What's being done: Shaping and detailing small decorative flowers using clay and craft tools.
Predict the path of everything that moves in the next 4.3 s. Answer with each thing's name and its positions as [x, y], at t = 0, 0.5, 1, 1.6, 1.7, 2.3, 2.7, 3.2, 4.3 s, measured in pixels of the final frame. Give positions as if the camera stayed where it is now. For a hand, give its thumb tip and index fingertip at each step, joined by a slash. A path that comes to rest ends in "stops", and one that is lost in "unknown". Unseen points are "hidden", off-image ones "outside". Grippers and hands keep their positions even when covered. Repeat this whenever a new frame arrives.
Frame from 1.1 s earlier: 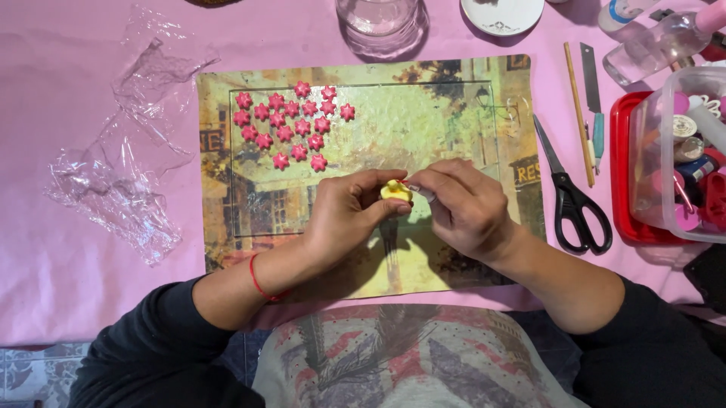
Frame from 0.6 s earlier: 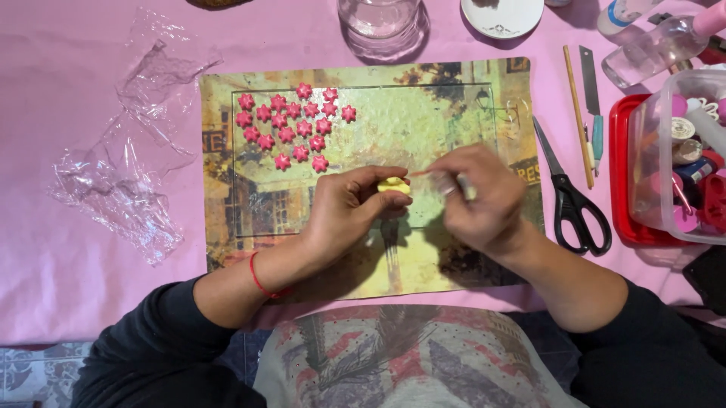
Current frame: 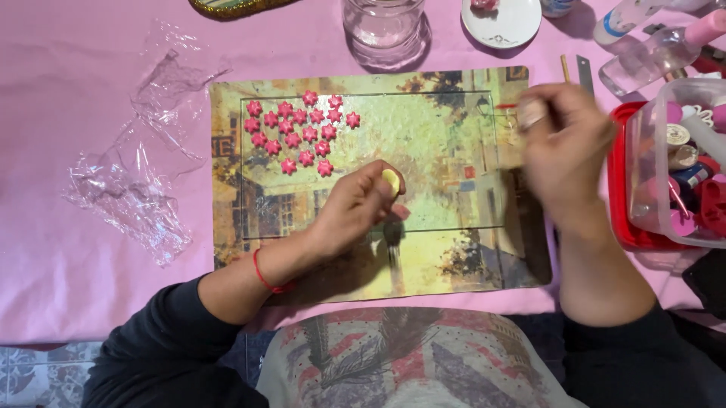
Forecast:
yellow clay lump: [390, 181] [391, 170] [386, 166] [388, 180] [388, 178] [386, 180] [385, 182] [383, 185] [390, 186]
small thin red strip: [508, 107] [585, 128] stops
left hand: [388, 183]/[399, 197] [386, 168]/[379, 202] [387, 162]/[400, 186] [387, 159]/[406, 179] [388, 164]/[403, 182] [384, 154]/[380, 185] [392, 176]/[409, 165] [388, 167]/[396, 203] [387, 155]/[404, 194]
right hand: [529, 106]/[521, 98] [595, 127]/[586, 100] [453, 144]/[435, 141] [438, 159]/[421, 157] [434, 163]/[419, 158] [438, 169]/[418, 159] [449, 162]/[427, 150] [451, 161]/[431, 150] [445, 160]/[426, 151]

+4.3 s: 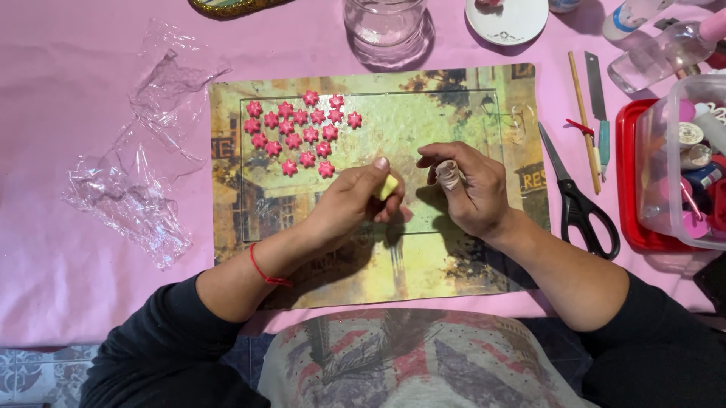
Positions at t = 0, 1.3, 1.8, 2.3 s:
yellow clay lump: [387, 186] [382, 170] [379, 170] [381, 175]
left hand: [384, 156]/[401, 194] [369, 148]/[383, 190] [383, 162]/[394, 191] [387, 167]/[406, 172]

